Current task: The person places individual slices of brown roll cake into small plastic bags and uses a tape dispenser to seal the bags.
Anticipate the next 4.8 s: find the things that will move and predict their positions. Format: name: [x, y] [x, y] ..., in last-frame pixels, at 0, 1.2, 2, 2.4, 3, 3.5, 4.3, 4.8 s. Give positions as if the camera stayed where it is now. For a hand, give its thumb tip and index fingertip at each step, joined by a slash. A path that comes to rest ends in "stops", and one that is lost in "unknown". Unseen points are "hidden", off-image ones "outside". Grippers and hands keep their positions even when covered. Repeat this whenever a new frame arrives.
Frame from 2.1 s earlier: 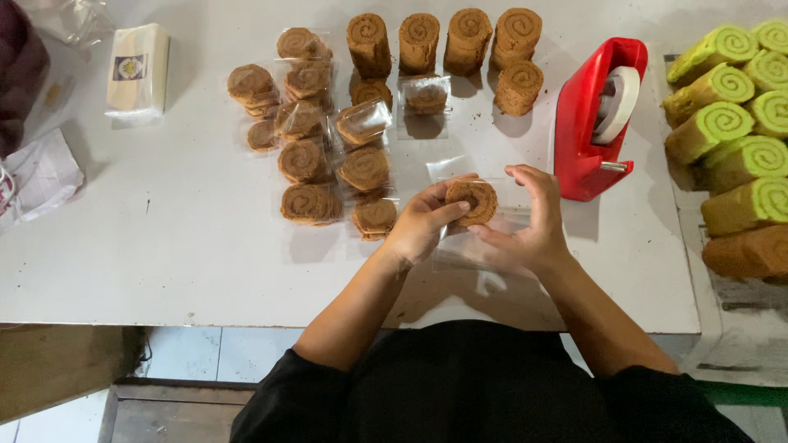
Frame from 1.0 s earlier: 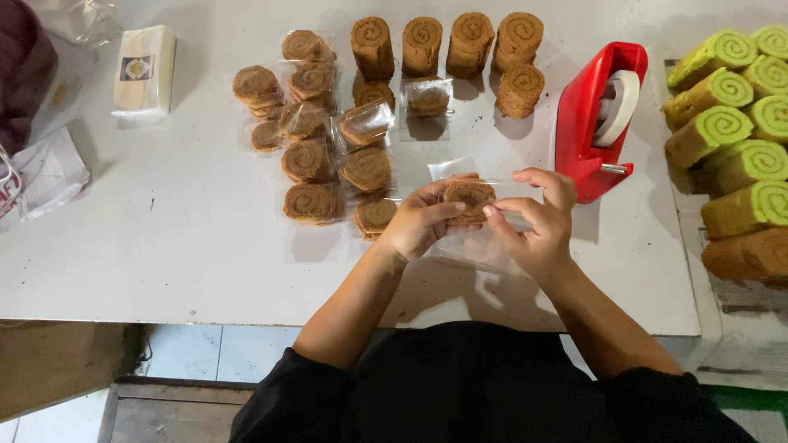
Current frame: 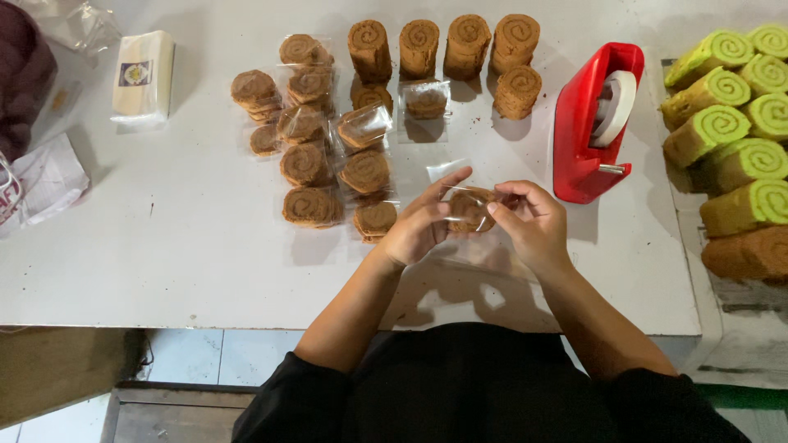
left hand: [446, 209]/[466, 169] [468, 200]/[464, 188] [456, 192]/[447, 198] [455, 190]/[448, 196] [450, 188]/[449, 197] [461, 195]/[451, 201] [466, 199]/[446, 176] [474, 202]/[463, 203]
right hand: [487, 206]/[498, 189] [491, 202]/[505, 178] [501, 194]/[505, 191] [498, 193]/[502, 194] [503, 191]/[506, 193] [501, 193]/[504, 195] [483, 209]/[489, 184] [485, 198]/[501, 187]

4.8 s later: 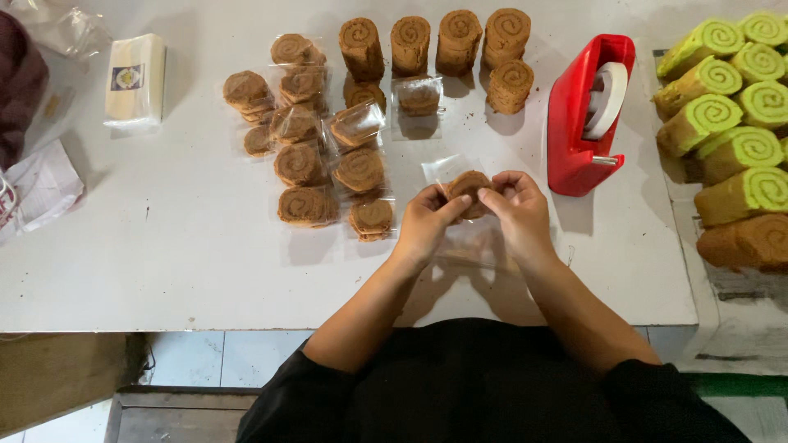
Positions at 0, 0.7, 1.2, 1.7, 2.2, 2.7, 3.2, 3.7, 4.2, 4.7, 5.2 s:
brown roll cake slice in clear plastic: [469, 194] [485, 203] [498, 203] [486, 202] [476, 211] [469, 210] [470, 208] [451, 179] [423, 124] [415, 87] [412, 87]
left hand: [467, 198]/[457, 200] [482, 199]/[476, 198] [499, 198]/[491, 195] [487, 198]/[480, 196] [473, 206]/[466, 202] [472, 211]/[465, 203] [474, 203]/[471, 202] [450, 180]/[445, 185] [429, 136]/[426, 141] [427, 128]/[400, 120] [440, 157]/[429, 132]
right hand: [479, 194]/[495, 183] [603, 163]/[610, 164] [611, 158]/[613, 163] [590, 189]/[592, 192] [515, 217]/[515, 191] [488, 217]/[499, 183] [514, 191]/[517, 195] [470, 195]/[474, 188] [445, 118]/[458, 116] [435, 79]/[443, 73] [466, 156]/[471, 144]

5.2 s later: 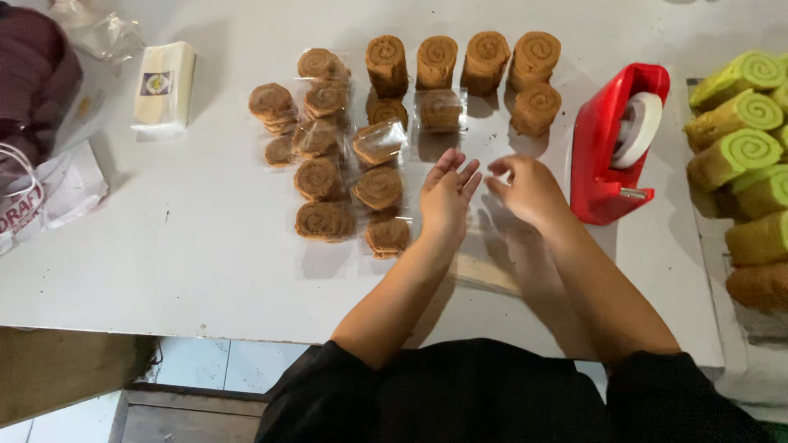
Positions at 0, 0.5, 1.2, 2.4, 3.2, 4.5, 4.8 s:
brown roll cake slice: [538, 101] [538, 101] [538, 101] [541, 100] [478, 230] [478, 243] [476, 244]
small clear plastic bag: hidden [485, 250] [497, 226] [470, 228] [478, 234] [482, 245] [481, 245]
left hand: [461, 180]/[451, 154] [441, 210]/[445, 198] [483, 219]/[477, 215] [446, 212]/[465, 198] [441, 204]/[473, 200] [464, 241]/[480, 214] [462, 225]/[481, 211]
right hand: [488, 181]/[493, 169] [520, 229]/[515, 218] [508, 231]/[505, 220] [524, 106]/[569, 83] [475, 259]/[478, 201] [502, 239]/[494, 239] [507, 239]/[495, 239]

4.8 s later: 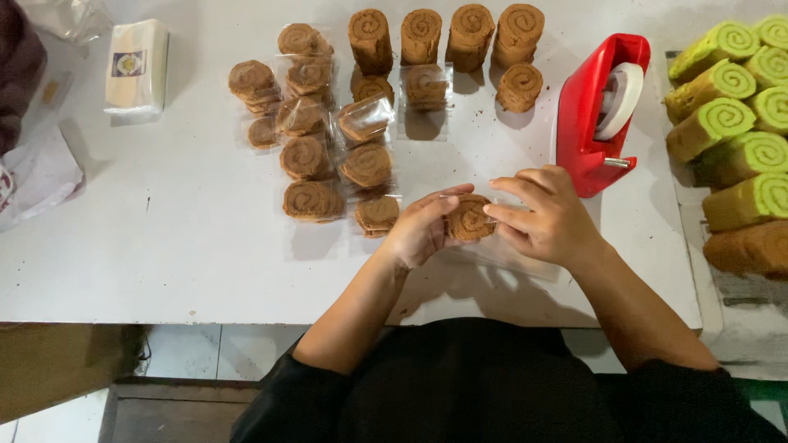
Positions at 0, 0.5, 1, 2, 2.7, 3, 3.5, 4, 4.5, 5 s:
left hand: [454, 200]/[473, 186] [466, 211]/[468, 182] [469, 212]/[470, 178] [465, 205]/[465, 168] [474, 214]/[477, 178] [473, 220]/[480, 182] [461, 221]/[478, 184] [447, 193]/[480, 180] [440, 183]/[480, 181] [434, 177]/[478, 183]
right hand: [500, 210]/[489, 211] [471, 241]/[505, 174] [473, 236]/[512, 170] [491, 225]/[499, 224] [486, 208]/[512, 205] [487, 217]/[472, 218] [486, 221]/[477, 214] [489, 218]/[480, 210] [481, 211]/[479, 193] [477, 211]/[472, 199]

